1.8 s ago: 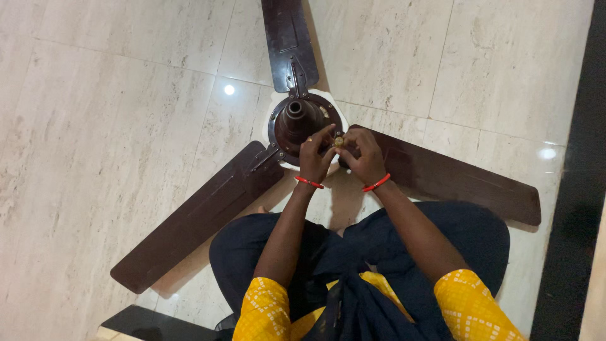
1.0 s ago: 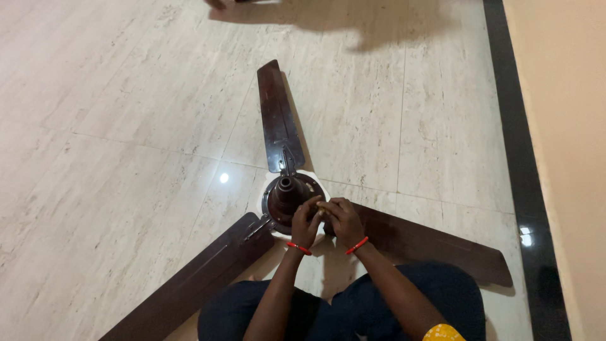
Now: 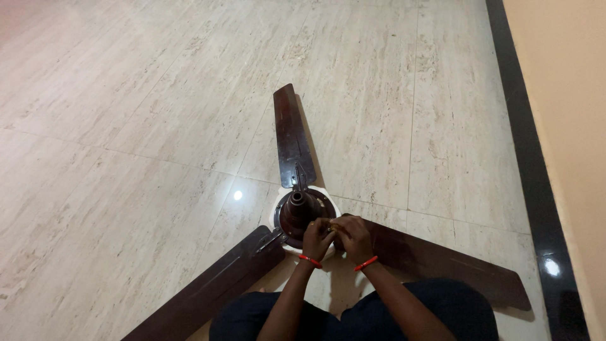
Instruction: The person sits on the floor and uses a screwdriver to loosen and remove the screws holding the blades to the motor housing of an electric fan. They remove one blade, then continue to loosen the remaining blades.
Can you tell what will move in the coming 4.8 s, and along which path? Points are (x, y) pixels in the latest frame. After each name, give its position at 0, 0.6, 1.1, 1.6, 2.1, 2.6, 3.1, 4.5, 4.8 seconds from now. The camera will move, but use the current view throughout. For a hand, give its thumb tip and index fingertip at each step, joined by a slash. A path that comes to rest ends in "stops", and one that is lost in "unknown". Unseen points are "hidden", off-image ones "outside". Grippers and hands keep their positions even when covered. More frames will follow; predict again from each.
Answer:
left hand: (335, 231)/(330, 221) (330, 226)/(332, 218) (329, 226)/(327, 221) (329, 223)/(329, 213) (328, 222)/(329, 215) (330, 229)/(326, 222) (327, 226)/(328, 216) (318, 217)/(315, 209) (311, 214)/(308, 208)

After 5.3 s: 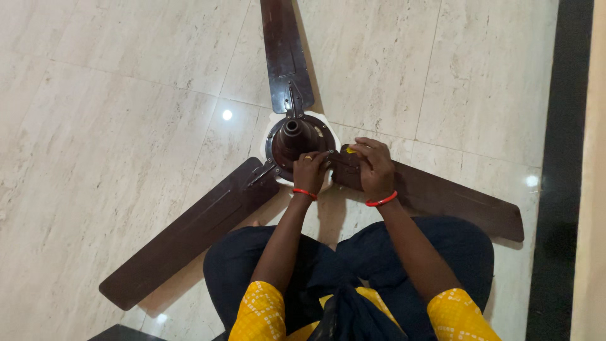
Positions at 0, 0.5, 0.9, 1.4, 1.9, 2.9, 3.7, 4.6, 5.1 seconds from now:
yellow-handled screwdriver: (349, 151) (417, 174) (404, 177) (395, 170) (389, 175) (349, 151) (338, 156) stops
small metal screw: (328, 156) (330, 166) (332, 173) (334, 182) (331, 193) hidden (346, 197) stops
left hand: (329, 163)/(329, 152) (330, 163)/(329, 160) (333, 166)/(332, 165) (341, 186)/(335, 183) (329, 199)/(332, 198) (332, 175)/(325, 155) (321, 169)/(322, 158) (318, 170)/(322, 158) (331, 169)/(337, 151)
right hand: (360, 153)/(354, 145) (437, 166)/(438, 160) (420, 170)/(420, 164) (410, 162)/(410, 155) (399, 168)/(401, 159) (357, 150)/(357, 138) (341, 156)/(339, 145) (339, 158)/(337, 148) (337, 164)/(344, 146)

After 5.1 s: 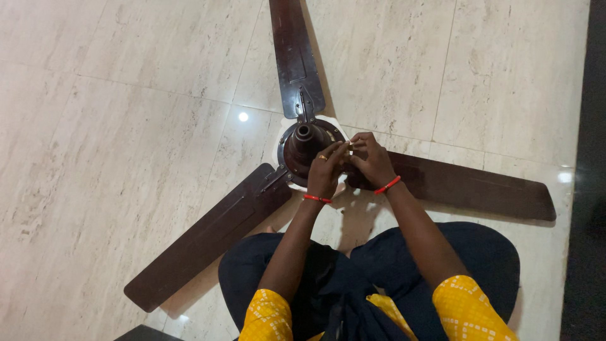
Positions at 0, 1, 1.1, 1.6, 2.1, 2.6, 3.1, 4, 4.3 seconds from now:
yellow-handled screwdriver: (348, 150) (341, 154) (337, 154) (348, 150) (343, 152) (348, 153) (350, 150) (347, 153) (345, 145)
left hand: (342, 162)/(347, 144) (343, 157)/(335, 152) (338, 153)/(330, 151) (343, 159)/(338, 150) (341, 155)/(340, 146) (349, 154)/(345, 148) (352, 156)/(345, 148) (345, 154)/(348, 143) (347, 151)/(341, 143)
right hand: (348, 157)/(355, 138) (349, 162)/(346, 145) (348, 163)/(346, 147) (355, 151)/(350, 139) (347, 158)/(345, 148) (351, 157)/(349, 145) (353, 154)/(351, 141) (348, 155)/(349, 146) (349, 152)/(347, 139)

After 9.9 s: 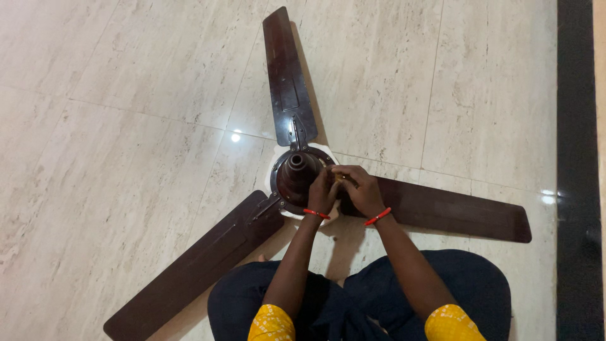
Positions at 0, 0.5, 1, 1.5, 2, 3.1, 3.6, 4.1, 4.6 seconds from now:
yellow-handled screwdriver: (341, 177) (335, 178) (340, 175) (339, 174) (352, 165) (405, 193) (405, 189) (408, 191) (458, 205)
small metal screw: hidden hidden hidden hidden hidden (346, 171) (345, 198) (327, 212) hidden
left hand: (338, 182)/(334, 169) (338, 181)/(330, 174) (341, 185)/(337, 169) (334, 189)/(333, 173) (316, 198)/(314, 186) (337, 166)/(339, 164) (343, 191)/(332, 190) (327, 211)/(327, 212) (337, 208)/(341, 193)
right hand: (340, 180)/(337, 168) (338, 181)/(331, 170) (343, 175)/(339, 162) (343, 178)/(338, 166) (357, 169)/(354, 154) (400, 175)/(404, 168) (400, 174)/(403, 165) (401, 179)/(406, 172) (477, 171)/(476, 165)

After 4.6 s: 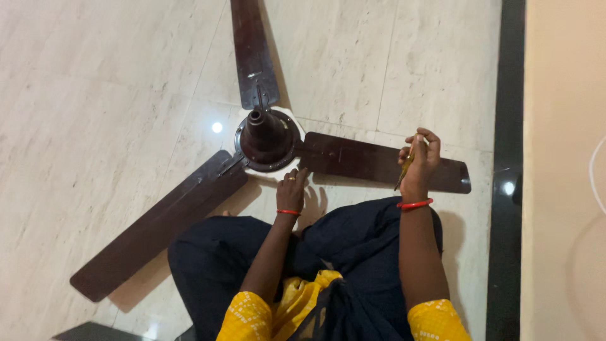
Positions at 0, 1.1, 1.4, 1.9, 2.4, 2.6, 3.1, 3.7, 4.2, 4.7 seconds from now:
yellow-handled screwdriver: (405, 168) (394, 166) (392, 168) (375, 170) (375, 152) (382, 153) (386, 162) (372, 165) (356, 164) (330, 142)
brown ceiling fan: (266, 137) (266, 137) (266, 137) (266, 137) (266, 137) (266, 137) (277, 145) (278, 144) (277, 148) (277, 150)
brown fan blade: (386, 164) (391, 159) (369, 137) (387, 125) (390, 119) stops
left hand: (300, 183)/(304, 167) (321, 179)/(324, 174) (329, 178)/(325, 172) (359, 172)/(353, 168) (347, 179)/(342, 160) (322, 172)/(311, 151) (290, 121)/(250, 116) (300, 132)/(285, 120) (297, 159)/(275, 128) (299, 173)/(260, 142)
right hand: (420, 134)/(420, 130) (406, 140)/(404, 136) (402, 139)/(400, 135) (380, 144)/(378, 139) (365, 144)/(369, 139) (371, 143)/(369, 141) (374, 149)/(369, 147) (356, 157)/(354, 156) (341, 161)/(341, 157) (313, 141)/(302, 126)

